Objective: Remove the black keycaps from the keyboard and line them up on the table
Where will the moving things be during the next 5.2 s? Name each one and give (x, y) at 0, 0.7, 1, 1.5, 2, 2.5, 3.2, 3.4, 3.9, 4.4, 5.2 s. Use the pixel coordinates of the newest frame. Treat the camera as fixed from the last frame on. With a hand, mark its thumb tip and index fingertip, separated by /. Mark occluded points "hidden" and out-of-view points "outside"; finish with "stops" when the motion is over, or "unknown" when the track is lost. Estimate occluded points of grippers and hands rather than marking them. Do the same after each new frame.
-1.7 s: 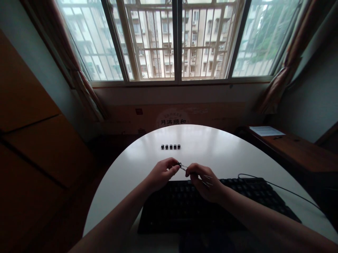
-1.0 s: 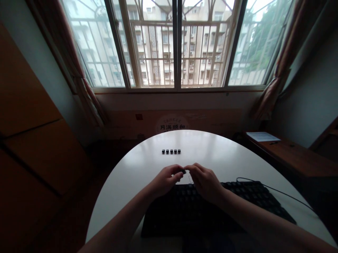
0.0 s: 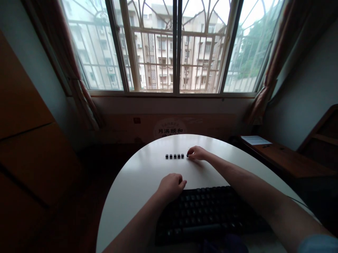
wire keycap puller: hidden hidden hidden hidden hidden hidden hidden (205, 147) (209, 172) (209, 176) (208, 179)
left hand: (185, 181)/(182, 186) (185, 182)/(182, 187) (185, 182)/(182, 187) (185, 182)/(182, 187) (185, 182)/(182, 187) (185, 182)/(181, 187) (185, 183)/(182, 187) (185, 182)/(182, 187) (190, 185)/(188, 189) (193, 188)/(195, 190) (193, 188)/(195, 191)
right hand: (190, 157)/(187, 156) (188, 156)/(185, 154) (187, 156)/(186, 155) (189, 154)/(188, 154) (188, 156)/(187, 156) (187, 157)/(185, 154) (186, 155)/(186, 152) (198, 138)/(193, 144) (208, 175)/(205, 173) (207, 175)/(206, 180) (204, 184)/(205, 186)

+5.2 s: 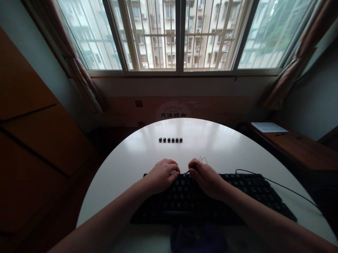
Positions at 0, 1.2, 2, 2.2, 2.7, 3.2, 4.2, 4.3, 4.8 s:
wire keycap puller: (194, 167) (201, 169) hidden hidden hidden hidden (196, 135) (197, 140) (197, 158)
black keycap: hidden (176, 161) (185, 169) (191, 151) (185, 139) stops
left hand: (178, 174)/(180, 176) (176, 165)/(178, 167) (184, 174)/(187, 170) (183, 175)/(184, 167) (184, 179)/(185, 174) (184, 178)/(186, 175) (182, 178)/(184, 177) stops
right hand: (189, 171)/(190, 173) (199, 170)/(193, 169) (190, 172)/(184, 168) (192, 153)/(190, 150) (186, 141)/(184, 141) (185, 142)/(184, 140) (191, 124)/(186, 131) (203, 125)/(190, 137) (196, 156)/(196, 158)

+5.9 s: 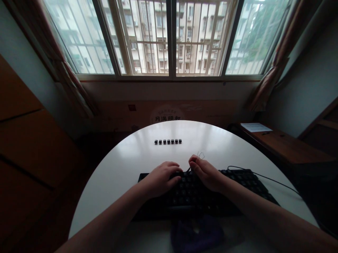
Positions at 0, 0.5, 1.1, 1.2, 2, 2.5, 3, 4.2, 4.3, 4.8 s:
wire keycap puller: (193, 164) (195, 165) (196, 179) (196, 178) hidden hidden hidden hidden hidden (197, 125)
black keycap: hidden hidden (177, 166) (177, 165) (179, 172) (182, 169) (187, 140) (183, 141) stops
left hand: (179, 178)/(184, 173) (180, 179)/(184, 173) (181, 170)/(183, 170) (179, 169)/(181, 168) (184, 179)/(184, 179) (183, 173)/(184, 173) (178, 174)/(179, 175) stops
right hand: (189, 163)/(191, 169) (195, 160)/(194, 166) (194, 183)/(190, 184) (196, 181)/(192, 181) (191, 180)/(179, 173) (186, 175)/(181, 170) (188, 142)/(188, 141) (185, 143)/(184, 140) (185, 143)/(184, 141) (191, 119)/(186, 127)

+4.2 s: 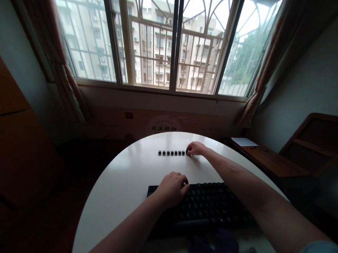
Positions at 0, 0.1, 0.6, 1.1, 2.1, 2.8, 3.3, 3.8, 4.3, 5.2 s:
wire keycap puller: hidden hidden (203, 138) (210, 170) (206, 175) (209, 176) (219, 194) (217, 189) hidden hidden
black keycap: hidden hidden hidden hidden hidden hidden (197, 178) (194, 178) (198, 182) (192, 151)
left hand: (189, 186)/(188, 186) (189, 186)/(188, 186) (189, 186)/(189, 186) (192, 191)/(195, 187) (193, 193)/(197, 190) (193, 193)/(197, 190) (198, 183)/(198, 179) (194, 180)/(196, 181) (201, 187)/(199, 190) (190, 188)/(190, 178)
right hand: (188, 154)/(187, 152) (189, 154)/(187, 152) (198, 132)/(191, 139) (207, 170)/(203, 169) (201, 179)/(202, 181) (207, 174)/(205, 177) (214, 196)/(210, 196) (211, 189)/(205, 186) (203, 189)/(198, 182) (193, 152)/(191, 153)

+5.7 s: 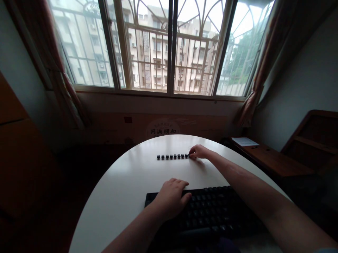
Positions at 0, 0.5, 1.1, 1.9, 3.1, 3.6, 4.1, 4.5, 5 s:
wire keycap puller: hidden hidden (217, 172) (216, 178) (223, 184) (223, 211) (225, 204) hidden hidden
black keycap: hidden hidden hidden hidden (208, 184) (202, 191) (201, 195) (204, 198) (206, 190)
left hand: (190, 195)/(190, 186) (190, 195)/(191, 187) (192, 195)/(193, 189) (192, 196)/(194, 191) (194, 196)/(195, 190) (202, 197)/(203, 197) (204, 200)/(205, 200) (209, 207)/(207, 208) (198, 185)/(201, 191)
right hand: (192, 157)/(190, 156) (193, 145)/(193, 148) (215, 168)/(215, 170) (213, 176)/(213, 181) (219, 182)/(219, 189) (217, 210)/(222, 217) (219, 199)/(205, 188) (213, 206)/(206, 200) (210, 195)/(205, 190)

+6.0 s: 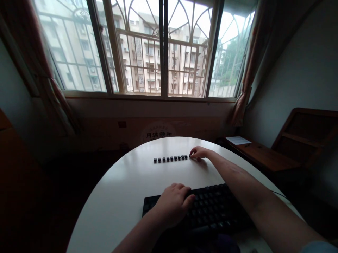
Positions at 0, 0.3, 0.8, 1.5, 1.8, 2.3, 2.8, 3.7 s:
wire keycap puller: hidden hidden hidden (220, 168) (224, 170) (221, 175) (217, 175) (225, 175)
left hand: (195, 197)/(193, 192) (194, 195)/(193, 192) (194, 195)/(194, 191) (193, 201)/(193, 188) (193, 200)/(199, 196) (205, 199)/(203, 188) (207, 203)/(206, 193) (207, 204)/(207, 192)
right hand: (191, 158)/(190, 157) (191, 159)/(189, 156) (190, 160)/(189, 155) (220, 165)/(218, 168) (223, 170)/(218, 170) (219, 173)/(218, 179) (214, 173)/(215, 177) (220, 174)/(220, 179)

